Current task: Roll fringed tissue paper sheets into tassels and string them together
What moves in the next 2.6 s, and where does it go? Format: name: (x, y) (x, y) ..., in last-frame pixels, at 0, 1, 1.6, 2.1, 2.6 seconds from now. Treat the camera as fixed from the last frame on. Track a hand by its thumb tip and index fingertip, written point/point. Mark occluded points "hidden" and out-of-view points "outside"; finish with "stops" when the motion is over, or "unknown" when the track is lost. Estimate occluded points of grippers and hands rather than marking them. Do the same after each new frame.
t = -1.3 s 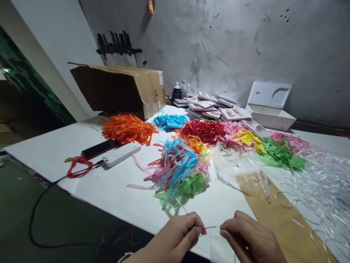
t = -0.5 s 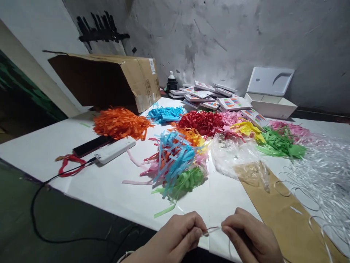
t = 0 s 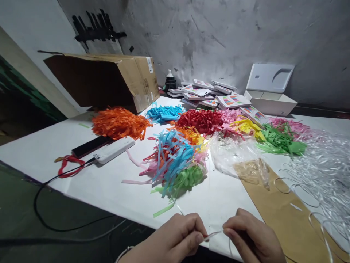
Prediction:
metal needle: (208, 236) (213, 227) (240, 218) (254, 198) (249, 204)
white ribbon string: (217, 233) (246, 221) (228, 227) (229, 184) (211, 192)
left hand: (206, 233)/(204, 246) (207, 223)/(208, 234) (221, 229)/(214, 243) (204, 199)/(206, 179) (248, 212)/(246, 226)

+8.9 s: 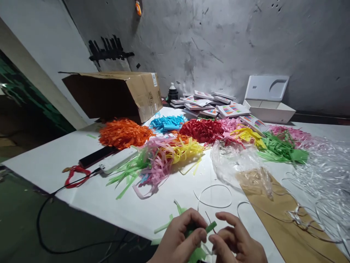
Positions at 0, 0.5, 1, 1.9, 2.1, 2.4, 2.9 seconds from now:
white ribbon string: hidden hidden (224, 190) (195, 188) (194, 198) (205, 195) (226, 191)
green tissue tassel: (191, 240) (199, 241) (311, 211) (279, 205) stops
yellow tissue tassel: (186, 152) (186, 152) (186, 152) (186, 152) (186, 152) (183, 157) (194, 193)
left hand: (206, 232)/(205, 230) (212, 224)/(208, 233) (186, 178)/(186, 184) (158, 176)/(164, 174) (170, 179)/(178, 177) (160, 173)/(165, 172) (199, 196)/(201, 188)

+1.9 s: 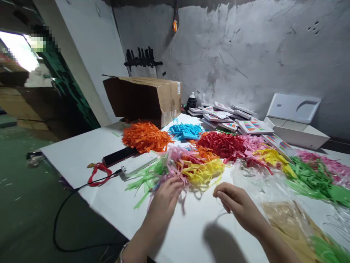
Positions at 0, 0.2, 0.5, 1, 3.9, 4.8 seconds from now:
white ribbon string: (223, 213) (222, 226) (237, 227) (267, 229) (282, 227) hidden
yellow tissue tassel: (203, 172) (203, 172) (207, 173) (232, 226) outside hidden
left hand: (181, 190)/(186, 188) (194, 196)/(202, 196) (180, 186)/(184, 184) (232, 227)/(229, 214) (229, 199)/(228, 204) (202, 168)/(203, 162)
right hand: (216, 192)/(213, 200) (216, 204)/(212, 212) (202, 188)/(199, 192) (243, 255)/(235, 260) outside/(333, 242) unknown

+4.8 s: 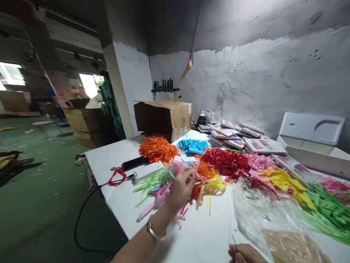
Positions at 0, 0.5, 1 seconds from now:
pink tissue tassel: (176, 175) (192, 199) (222, 241)

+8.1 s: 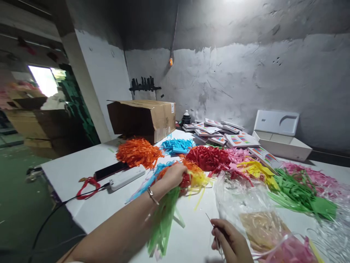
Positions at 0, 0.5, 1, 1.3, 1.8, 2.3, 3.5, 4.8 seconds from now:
metal needle: (209, 219) (214, 207) (228, 207) (241, 207) (242, 247) hidden (221, 260) (196, 218)
white ribbon string: (257, 254) (251, 259) outside outside (268, 248) (274, 249) (265, 262) (214, 237)
red tissue tassel: (185, 180) (189, 180) (192, 189) (198, 205) outside outside outside outside
left hand: (193, 171)/(192, 167) (189, 169)/(187, 170) (190, 180)/(191, 178) (184, 189)/(189, 178) outside (206, 255)/outside (214, 255)/(209, 261) (189, 201)/(183, 205)
right hand: (218, 227)/(211, 223) (212, 216)/(211, 223) (194, 200)/(189, 200) (229, 222)/(229, 223) (231, 258)/outside (240, 254)/(234, 261) outside outside

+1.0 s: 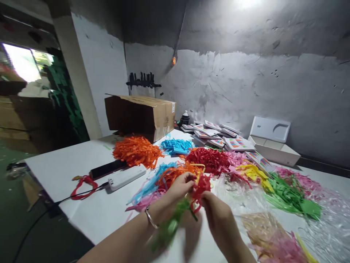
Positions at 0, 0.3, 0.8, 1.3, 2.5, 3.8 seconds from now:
metal needle: (238, 208) (253, 207) (255, 244) hidden (235, 257) (207, 218)
white ribbon string: (257, 261) outside (279, 244) (282, 246) (275, 257) (225, 236)
red tissue tassel: (200, 190) (211, 205) outside outside outside outside
green tissue tassel: (171, 225) (182, 220) stops
left hand: (195, 181)/(196, 179) (195, 190)/(199, 179) outside (220, 253)/outside (229, 252)/(222, 259) (200, 201)/(194, 205)
right hand: (207, 200)/(200, 201) (244, 221)/(241, 222) (248, 254)/outside (253, 251)/(245, 258) outside outside

